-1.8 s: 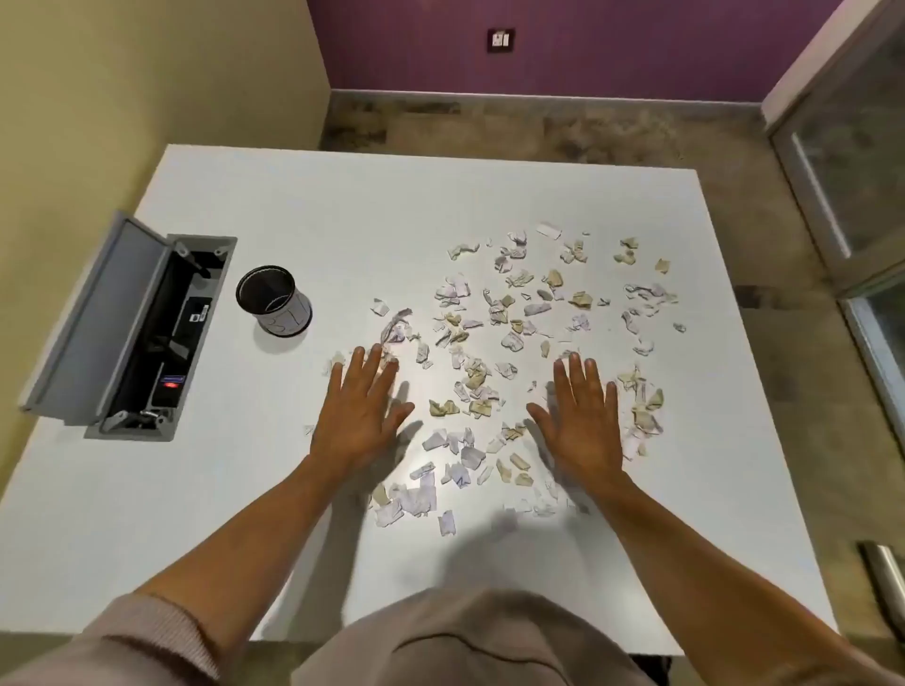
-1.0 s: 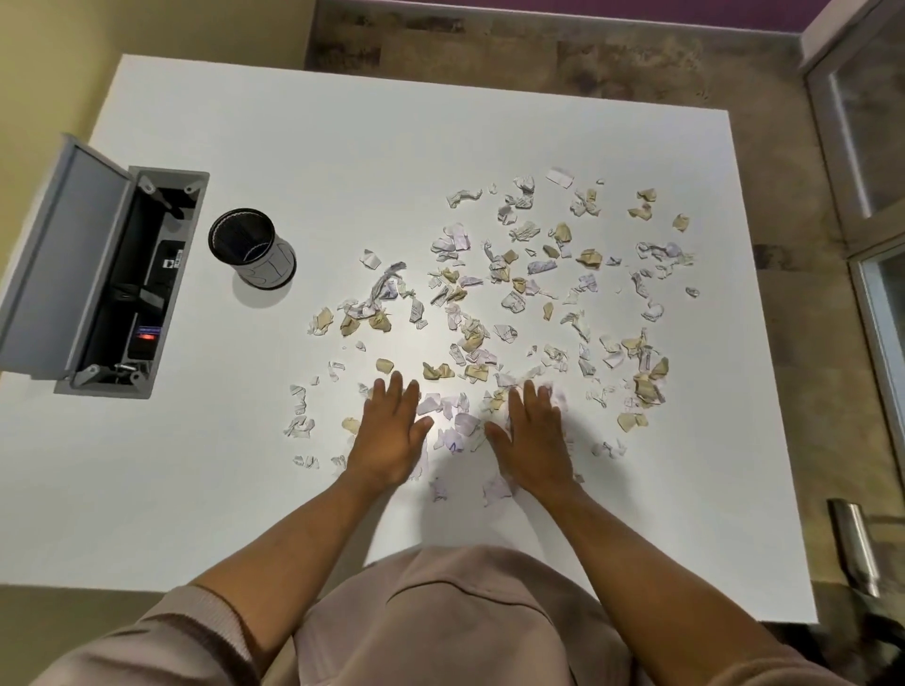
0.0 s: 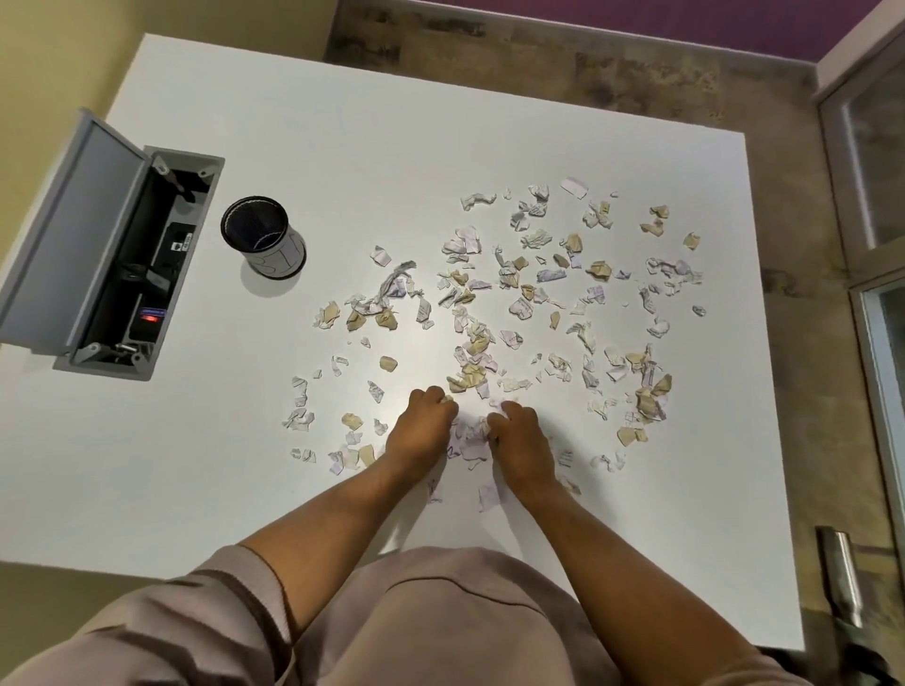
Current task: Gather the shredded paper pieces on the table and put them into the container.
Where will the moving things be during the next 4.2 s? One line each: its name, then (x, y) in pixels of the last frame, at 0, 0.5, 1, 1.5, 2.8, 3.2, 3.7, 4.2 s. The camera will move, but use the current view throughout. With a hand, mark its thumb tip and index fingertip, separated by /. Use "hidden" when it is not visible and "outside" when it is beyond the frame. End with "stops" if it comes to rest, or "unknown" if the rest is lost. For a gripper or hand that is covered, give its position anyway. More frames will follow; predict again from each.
bunch of shredded paper: (450, 405) (431, 401) (364, 341) (260, 224) (267, 239) stops
bunch of shredded paper: (496, 412) (508, 409) (413, 327) (294, 217) hidden hidden hidden hidden
bunch of shredded paper: (390, 290) (390, 290) (390, 290) (390, 290) (390, 290) (390, 290) (405, 313) (417, 330)
bunch of shredded paper: hidden hidden hidden hidden hidden hidden (425, 312) (448, 330)
left hand: (438, 425)/(448, 416) (438, 412)/(440, 400) (367, 346)/(364, 332) (262, 226)/(251, 214) (346, 363)/(314, 328) (393, 350)/(347, 290) (394, 350)/(405, 322) (402, 383)/(409, 304)
right hand: (493, 436)/(494, 424) (494, 410)/(491, 402) (413, 340)/(414, 332) (298, 229)/(300, 221) (380, 257)/(365, 247) (448, 304)/(456, 287) (430, 339)/(429, 311) (433, 373)/(467, 323)

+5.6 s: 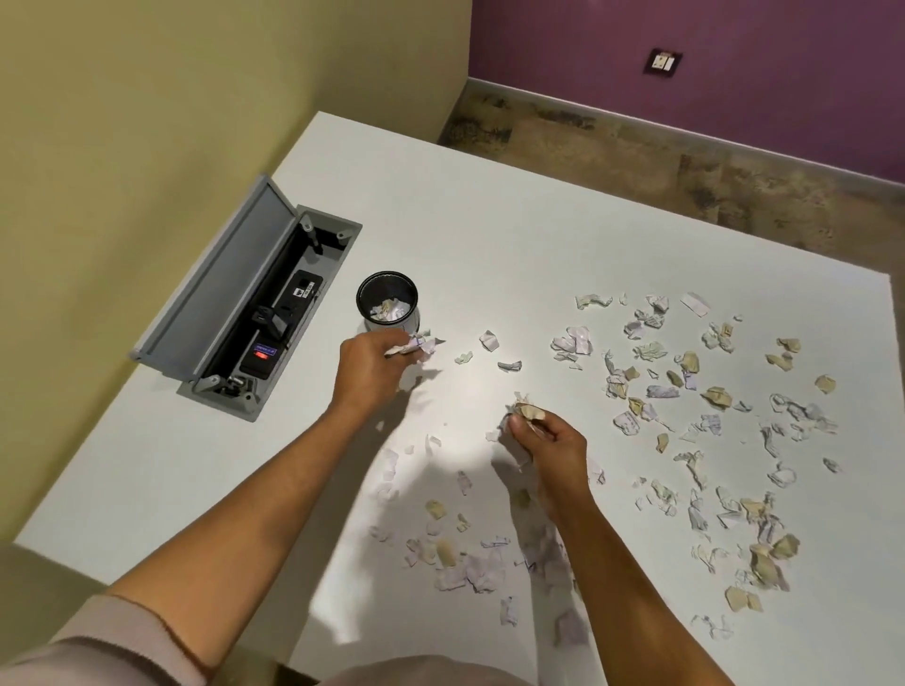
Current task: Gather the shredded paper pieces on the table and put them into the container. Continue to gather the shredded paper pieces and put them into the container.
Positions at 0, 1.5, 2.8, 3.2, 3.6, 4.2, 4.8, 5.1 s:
bunch of shredded paper: (414, 345) (385, 304) (385, 304) (385, 304) (385, 304) hidden hidden hidden
bunch of shredded paper: (525, 412) (403, 278) hidden hidden hidden hidden hidden hidden
left hand: (419, 349)/(411, 342) (391, 433)/(389, 400) (425, 467)/(420, 430) (454, 485)/(448, 448) (484, 493)/(479, 453) (508, 371)/(487, 331) (538, 487)/(551, 449) (517, 504)/(529, 481)
right hand: (511, 422)/(512, 413) (393, 290)/(403, 291) (493, 473)/(498, 437) (539, 494)/(549, 476) (556, 510)/(579, 480) (568, 486)/(583, 453) (545, 474)/(556, 438) (551, 515)/(547, 477)

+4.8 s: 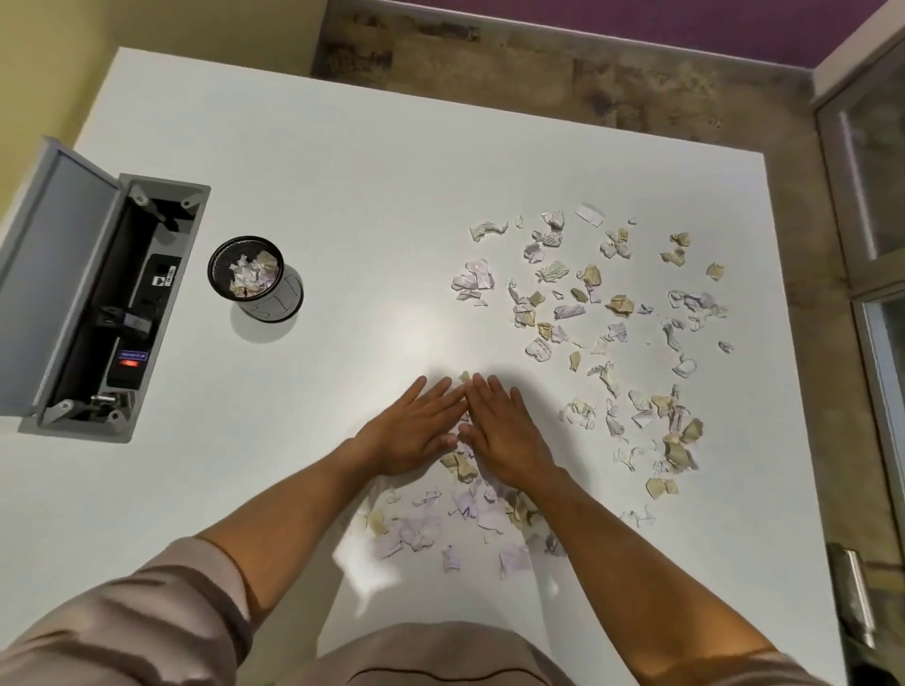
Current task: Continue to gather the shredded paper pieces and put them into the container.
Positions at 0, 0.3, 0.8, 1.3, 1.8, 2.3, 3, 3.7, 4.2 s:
bunch of shredded paper: hidden (443, 469) (426, 459) (444, 453) (446, 465) (425, 467) (290, 339) (247, 267) (244, 276)
bunch of shredded paper: hidden (462, 471) (475, 460) (465, 452) (475, 485) (476, 473) (380, 380) (347, 369) (321, 339)
left hand: (458, 435)/(467, 393) (437, 458)/(449, 431) (412, 500)/(379, 445) (439, 492)/(453, 453) (429, 497)/(433, 495) (429, 478)/(425, 465) (298, 353)/(288, 342) (255, 265)/(233, 255) (237, 362)/(247, 355)
right hand: (462, 421)/(470, 381) (471, 461)/(466, 422) (469, 496)/(501, 444) (474, 508)/(466, 485) (485, 491)/(469, 490) (471, 472)/(472, 457) (382, 384)/(380, 365) (344, 371)/(347, 352) (320, 339)/(319, 320)

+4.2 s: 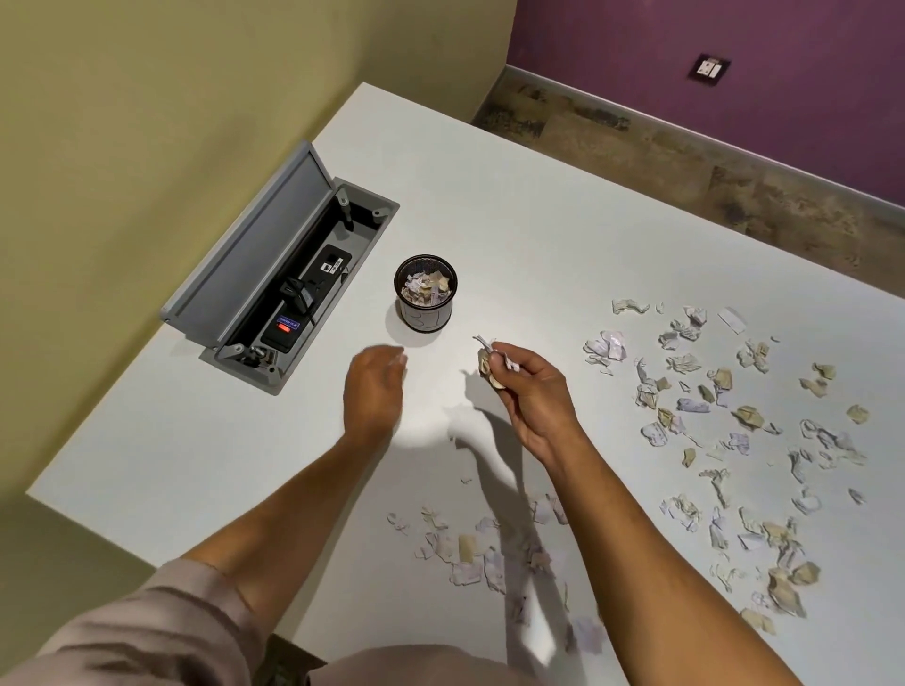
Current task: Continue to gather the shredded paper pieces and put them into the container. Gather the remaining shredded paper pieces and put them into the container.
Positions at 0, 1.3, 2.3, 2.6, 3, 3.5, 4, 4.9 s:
bunch of shredded paper: (489, 364) (426, 285) hidden hidden hidden hidden hidden hidden
left hand: (397, 358)/(401, 355) (419, 415)/(415, 382) (421, 417)/(416, 383) (420, 417)/(415, 383) (420, 417)/(415, 384) (420, 416)/(415, 383) (421, 416)/(416, 383) (424, 500)/(408, 456)
right hand: (489, 364)/(493, 346) (448, 275)/(425, 268) (422, 276)/(415, 281) (419, 289)/(418, 299) (418, 273)/(416, 281) (477, 260)/(460, 253) (451, 378)/(454, 349) (587, 554)/(622, 524)

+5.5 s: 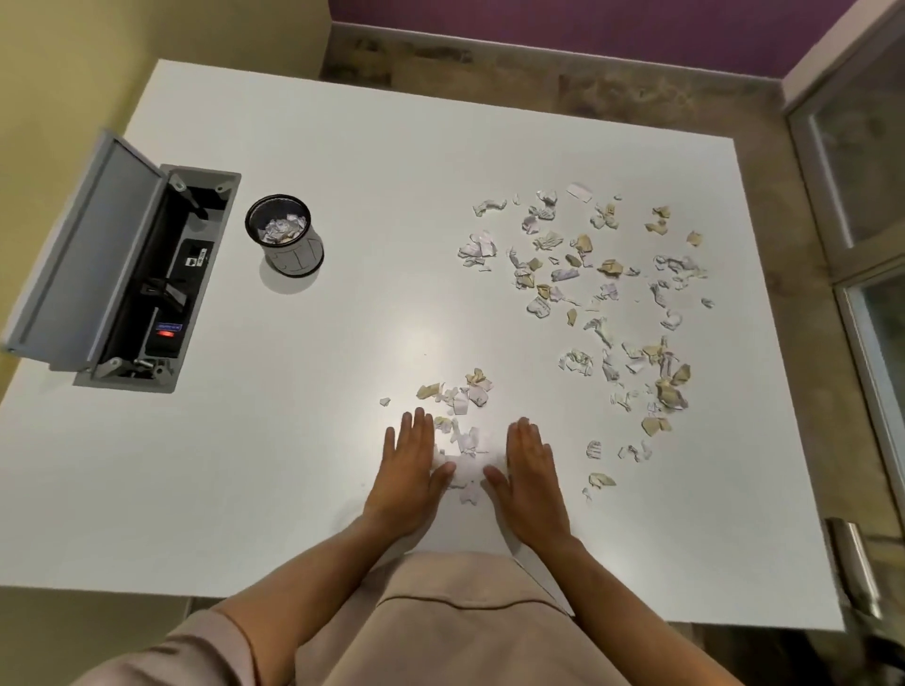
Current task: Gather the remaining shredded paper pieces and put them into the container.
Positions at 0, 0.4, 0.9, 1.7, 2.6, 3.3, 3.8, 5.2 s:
bunch of shredded paper: (452, 424) (458, 441) (502, 414) (501, 448) (485, 451) (493, 451) (476, 443) (280, 213)
bunch of shredded paper: hidden (523, 458) (523, 458) (532, 456) (520, 449) (514, 449) (535, 436) (365, 279)
left hand: (449, 460)/(425, 417) (439, 414)/(393, 380) (512, 431)/(485, 379) (500, 462)/(479, 422) (492, 496)/(468, 433) (490, 468)/(489, 471) (478, 452)/(478, 448) (292, 211)/(277, 213)
right hand: (488, 464)/(514, 423) (590, 474)/(633, 465) (569, 455)/(598, 432) (541, 471)/(558, 431) (520, 487)/(532, 420) (527, 459)/(522, 454) (530, 443)/(527, 434) (357, 283)/(354, 279)

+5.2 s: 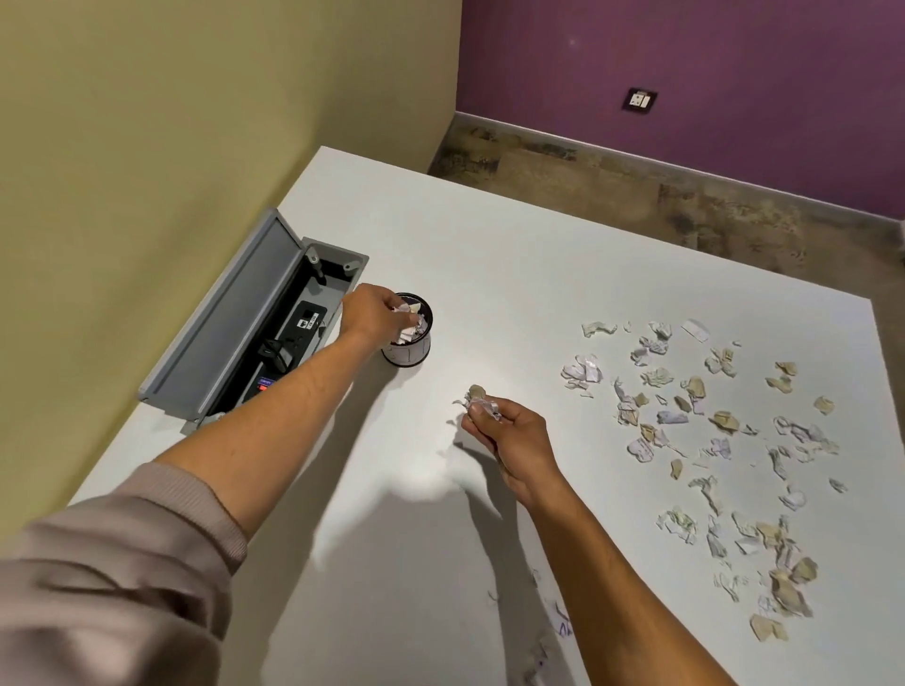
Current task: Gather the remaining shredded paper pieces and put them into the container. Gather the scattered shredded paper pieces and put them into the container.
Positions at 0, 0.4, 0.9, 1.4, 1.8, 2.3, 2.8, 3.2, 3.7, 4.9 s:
bunch of shredded paper: (481, 405) (467, 393) (443, 353) (398, 316) (385, 323) hidden hidden hidden (401, 319) (401, 319)
left hand: (419, 318)/(405, 317) (412, 309)/(404, 297) (383, 416)/(385, 413) (404, 453)/(391, 417) (405, 452)/(391, 415) (404, 452)/(391, 417) (405, 453)/(391, 417) (406, 454)/(391, 416) (402, 451)/(391, 420) (543, 636)/(528, 575)
right hand: (472, 408)/(468, 401) (459, 396)/(455, 394) (433, 357)/(435, 352) (406, 317)/(399, 313) (400, 325)/(386, 313) (399, 319)/(390, 329) (397, 327)/(400, 337) (394, 314)/(395, 319) (452, 319)/(426, 316) (585, 643)/(607, 603)

